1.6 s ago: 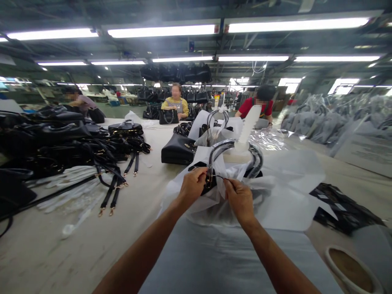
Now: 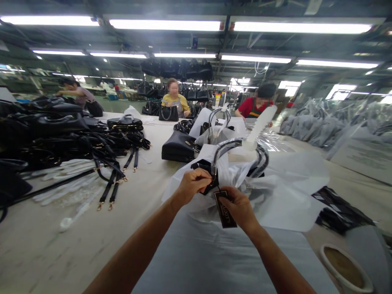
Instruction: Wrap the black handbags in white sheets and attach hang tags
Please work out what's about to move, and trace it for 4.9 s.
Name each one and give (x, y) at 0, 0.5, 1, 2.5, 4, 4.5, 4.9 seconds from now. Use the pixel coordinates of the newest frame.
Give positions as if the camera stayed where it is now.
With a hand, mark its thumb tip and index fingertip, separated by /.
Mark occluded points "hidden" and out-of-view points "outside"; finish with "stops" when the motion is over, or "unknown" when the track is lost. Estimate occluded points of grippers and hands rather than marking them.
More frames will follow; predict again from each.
black hang tag with string: (225, 209) (220, 205) (224, 205) (215, 189) (208, 187) stops
left hand: (212, 182)/(209, 183) (206, 191)/(200, 191) (205, 189)/(200, 191) (203, 201)/(204, 200) (197, 189)/(197, 190) (198, 187)/(198, 193) (198, 186)/(196, 194)

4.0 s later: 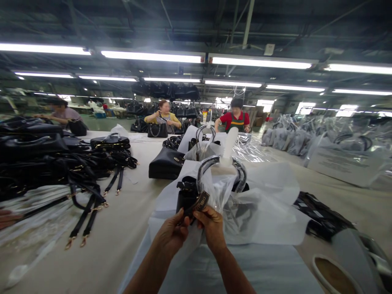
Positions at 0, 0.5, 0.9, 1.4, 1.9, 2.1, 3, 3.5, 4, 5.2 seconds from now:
black handbag wrapped in white sheet: (214, 204) (214, 204) (214, 204) (214, 204) (214, 203) (215, 205) (215, 206) (224, 199) (224, 162) (225, 154)
black hang tag with string: (198, 205) (197, 205) (196, 204) (192, 212) (176, 214) (167, 214) (212, 177) (230, 161) stops
left hand: (184, 210)/(184, 210) (185, 207)/(185, 214) (184, 206)/(182, 216) (184, 221)/(188, 220) (159, 229)/(169, 229) (158, 229)/(162, 234) unknown
right hand: (195, 212)/(197, 216) (195, 213)/(197, 217) (195, 212)/(196, 216) (199, 220)/(199, 212) (201, 223)/(198, 212) (201, 225)/(196, 213) (204, 233)/(196, 224) (218, 250)/(209, 246) (226, 199)/(223, 191) (225, 208)/(222, 205)

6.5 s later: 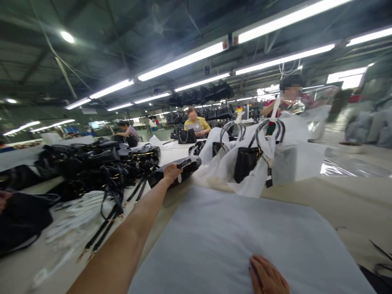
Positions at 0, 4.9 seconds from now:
white wrapping sheet: (233, 241) (237, 229)
right hand: (249, 270)/(248, 259) (282, 254)/(274, 249)

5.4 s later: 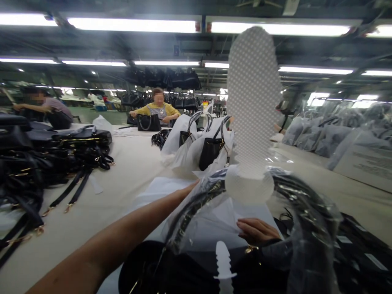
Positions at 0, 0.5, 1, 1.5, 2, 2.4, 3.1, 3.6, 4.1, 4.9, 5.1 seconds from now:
white wrapping sheet: (208, 220) (214, 230) (203, 266) outside hidden hidden hidden hidden hidden outside outside

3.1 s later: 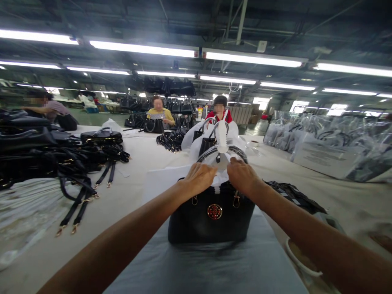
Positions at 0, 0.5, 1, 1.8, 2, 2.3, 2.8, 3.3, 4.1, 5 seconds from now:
white wrapping sheet: (207, 253) (203, 269) (202, 265) (206, 260) (207, 259) (210, 256) (210, 254) (211, 248) (209, 239) (205, 260)
left hand: (212, 174)/(212, 176) (216, 197)/(218, 196) (216, 184)/(216, 186) (211, 183)/(212, 180) stops
right hand: (233, 173)/(229, 174) (236, 214)/(226, 210) (208, 234)/(205, 233) outside/(290, 279) (295, 258)/(299, 253) (276, 234)/(277, 237) (254, 218)/(256, 218) (252, 208)/(252, 201) (239, 193)/(243, 196) (264, 259)/(267, 260)

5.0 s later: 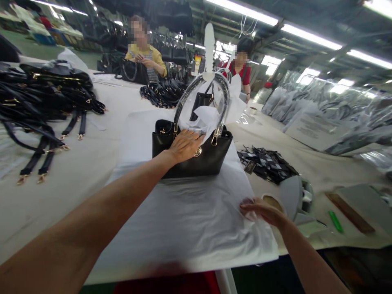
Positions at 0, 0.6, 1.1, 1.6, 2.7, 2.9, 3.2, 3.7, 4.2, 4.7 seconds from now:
white wrapping sheet: (187, 208) (190, 214) (193, 222) (191, 214) (205, 149) (204, 150) (200, 148) (197, 146) (201, 148) (200, 145)
left hand: (199, 142)/(204, 137) (199, 143)/(204, 137) (198, 143)/(204, 136) (197, 143)/(204, 136) (204, 135)/(202, 129) (202, 151)/(203, 129) (205, 147)/(202, 128) (198, 142)/(197, 138) (197, 141)/(196, 143) (192, 154)/(196, 146)
right hand: (242, 207)/(243, 208) (287, 240)/(277, 234) unknown

